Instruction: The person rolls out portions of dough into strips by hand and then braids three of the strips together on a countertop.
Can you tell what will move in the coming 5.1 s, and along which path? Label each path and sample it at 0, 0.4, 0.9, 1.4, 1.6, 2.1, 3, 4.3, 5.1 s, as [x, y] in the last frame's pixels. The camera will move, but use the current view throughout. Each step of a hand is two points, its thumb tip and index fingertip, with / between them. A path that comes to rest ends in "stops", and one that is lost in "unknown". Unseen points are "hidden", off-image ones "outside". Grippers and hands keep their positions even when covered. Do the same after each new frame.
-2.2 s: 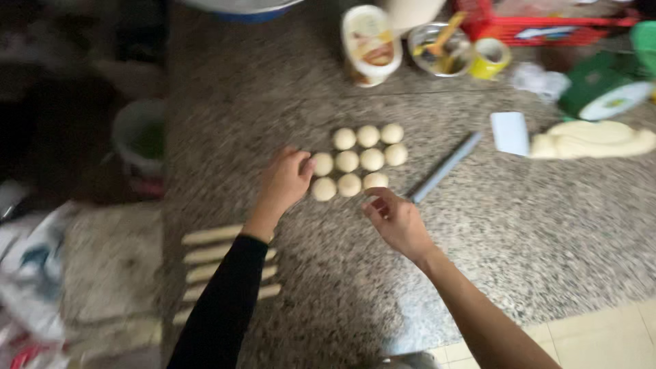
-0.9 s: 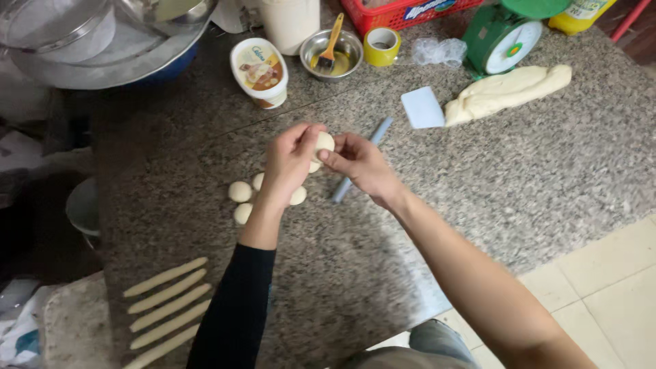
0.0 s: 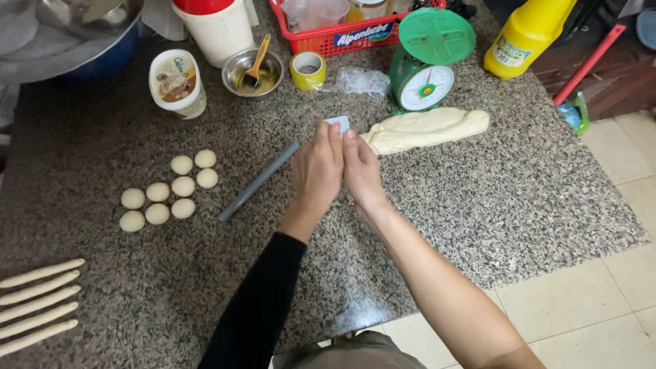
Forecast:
dough ball shaped into a strip: [291, 156] [337, 154] [295, 174] [316, 177] [304, 116] [305, 203] stops
gray rolling pin: [259, 181] [259, 181] [259, 181] [259, 181] [259, 181] [259, 181] [308, 202] [307, 209] [297, 163]
left hand: [338, 128]/[333, 137] [328, 157]/[336, 179] [273, 168]/[296, 173] [317, 174]/[313, 176] [295, 139]/[294, 123] [300, 231]/[300, 207] [290, 177]/[285, 167] [286, 227]/[282, 208] [293, 151]/[277, 125]
right hand: [351, 133]/[334, 138] [353, 130]/[332, 153] [279, 163]/[295, 185] [338, 141]/[315, 164] [359, 138]/[347, 144] [311, 228]/[315, 211] [327, 174]/[330, 172] [333, 212]/[336, 199] [311, 142]/[327, 113]

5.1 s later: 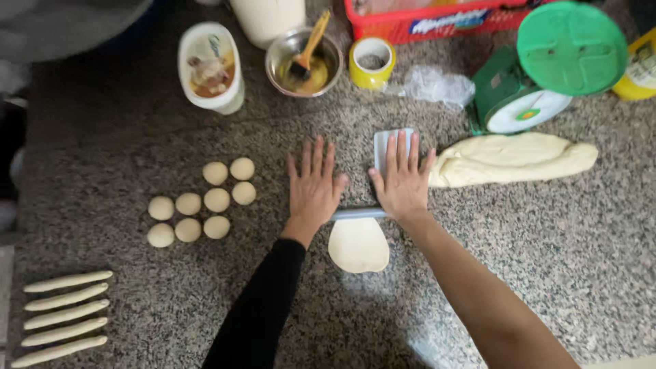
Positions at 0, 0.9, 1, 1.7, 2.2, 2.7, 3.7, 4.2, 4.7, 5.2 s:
dough ball shaped into a strip: [359, 244] [356, 240] [356, 238] [354, 238] [358, 248] [360, 252] [360, 257] [360, 266] stops
gray rolling pin: [358, 213] [296, 177] stops
left hand: [348, 179]/[332, 144] [346, 242]/[347, 216] [349, 253]/[350, 226] [350, 264]/[348, 239] [357, 275]/[355, 247] [361, 282]/[354, 256] [363, 287]/[354, 260] [363, 290]/[354, 265] [361, 296]/[356, 273] [361, 300]/[357, 273]
right hand: [371, 167]/[395, 133] [360, 244]/[357, 218] [362, 256]/[359, 230] [360, 264]/[357, 243] [364, 278]/[361, 251] [367, 284]/[364, 255] [367, 291]/[366, 262] [371, 290]/[367, 265] [369, 299]/[364, 271] [371, 305]/[365, 277]

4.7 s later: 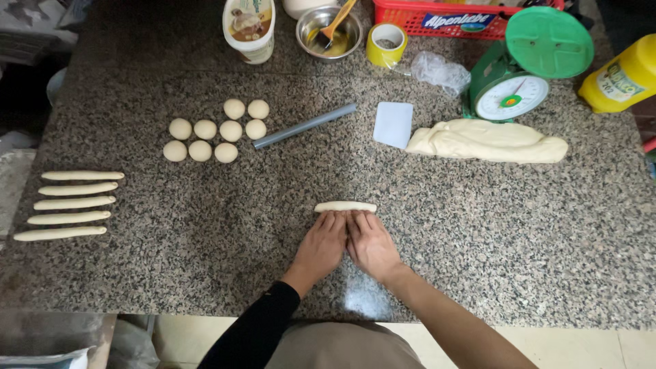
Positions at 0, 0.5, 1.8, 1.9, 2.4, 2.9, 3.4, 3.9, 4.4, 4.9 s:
dough ball shaped into a strip: [345, 206] [346, 208] [338, 252] [345, 257] [342, 196] [339, 227] [337, 245] [338, 194] [336, 210] [338, 249]
left hand: [344, 236]/[342, 216] [343, 239]/[343, 216] [341, 259]/[332, 226] [344, 277]/[331, 244] [350, 154]/[344, 129] [340, 209]/[326, 181] [333, 248]/[328, 219] [330, 153]/[327, 128] [321, 180]/[310, 152] [326, 259]/[326, 231]
right hand: [351, 239]/[350, 214] [351, 242]/[350, 216] [343, 255]/[341, 227] [338, 274]/[338, 244] [342, 159]/[355, 131] [341, 206]/[356, 179] [337, 255]/[341, 221] [341, 162]/[344, 138] [346, 184]/[352, 158] [343, 257]/[341, 227]

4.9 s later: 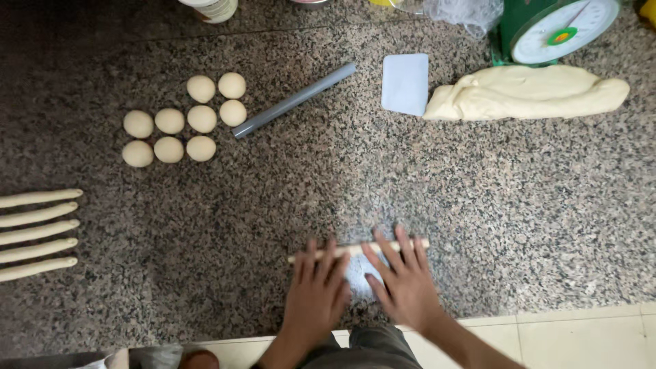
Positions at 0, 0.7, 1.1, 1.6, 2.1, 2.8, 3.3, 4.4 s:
dough ball shaped into a strip: [357, 250] [359, 233] [355, 236] [101, 264] [34, 275] [16, 284] stops
dough strip: [36, 197] [36, 197] [36, 197] [36, 197] [36, 197] outside [197, 229] [348, 259]
left hand: [348, 275]/[344, 241] [316, 252]/[298, 220] [319, 246]/[323, 234] [25, 298]/[27, 277] outside outside [121, 258]/[138, 228] [350, 303]/[331, 260]
right hand: [367, 271]/[361, 236] [403, 250]/[407, 211] [383, 255]/[379, 246] [110, 280]/[103, 258] [36, 288]/[33, 262] [80, 247]/[88, 227] [198, 271]/[202, 251] [347, 297]/[340, 260]

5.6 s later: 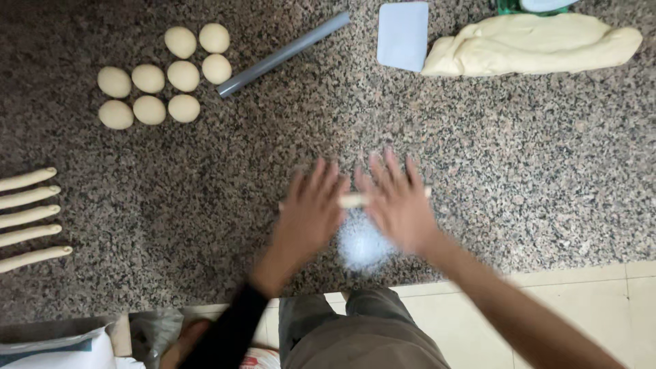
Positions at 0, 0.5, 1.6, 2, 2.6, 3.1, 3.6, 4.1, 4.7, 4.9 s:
dough strip: [355, 200] [353, 178] [371, 206] [369, 213] [313, 171] [262, 193] [247, 196] [238, 206] stops
dough strip: [23, 180] [23, 180] [23, 180] [23, 180] [23, 180] [23, 180] [23, 180] [23, 180] [44, 172] [39, 176]
left hand: [344, 211]/[342, 177] [343, 159]/[336, 117] [317, 230]/[311, 207] [335, 241]/[331, 219] [323, 230]/[305, 209] [266, 249]/[244, 230] [257, 256]/[239, 239] [75, 251]/[66, 245] outside outside
right hand: [364, 205]/[358, 167] [365, 161]/[362, 124] [424, 220]/[429, 205] [396, 190]/[396, 181] [306, 112]/[313, 108] [252, 127]/[261, 118] [233, 139]/[239, 130] [152, 123]/[159, 114] [107, 145]/[111, 143] [121, 149]/[123, 148]

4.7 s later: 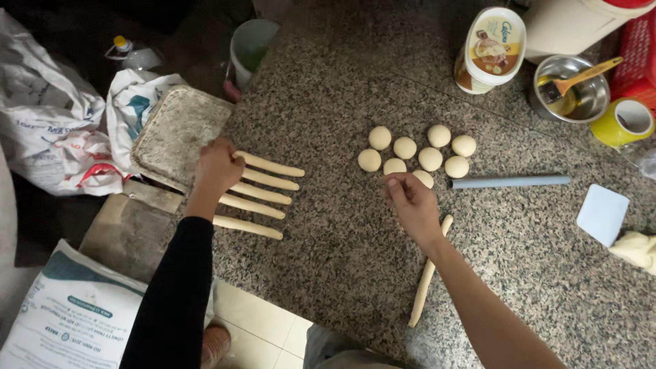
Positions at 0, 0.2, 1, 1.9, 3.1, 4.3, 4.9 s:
dough strip: [269, 165] [276, 168] [586, 304] [604, 368] [594, 327] [601, 325] [614, 364]
left hand: [237, 160]/[230, 152] [258, 158]/[250, 140] [602, 307]/[602, 291] outside/[592, 359] [584, 313]/[578, 277] [591, 299]/[581, 262] [555, 355]/[556, 338]
right hand: [391, 183]/[385, 181] [395, 189]/[388, 187] [624, 314]/[602, 313] outside/[601, 359] [613, 322]/[622, 288] [639, 316]/[652, 283] outside

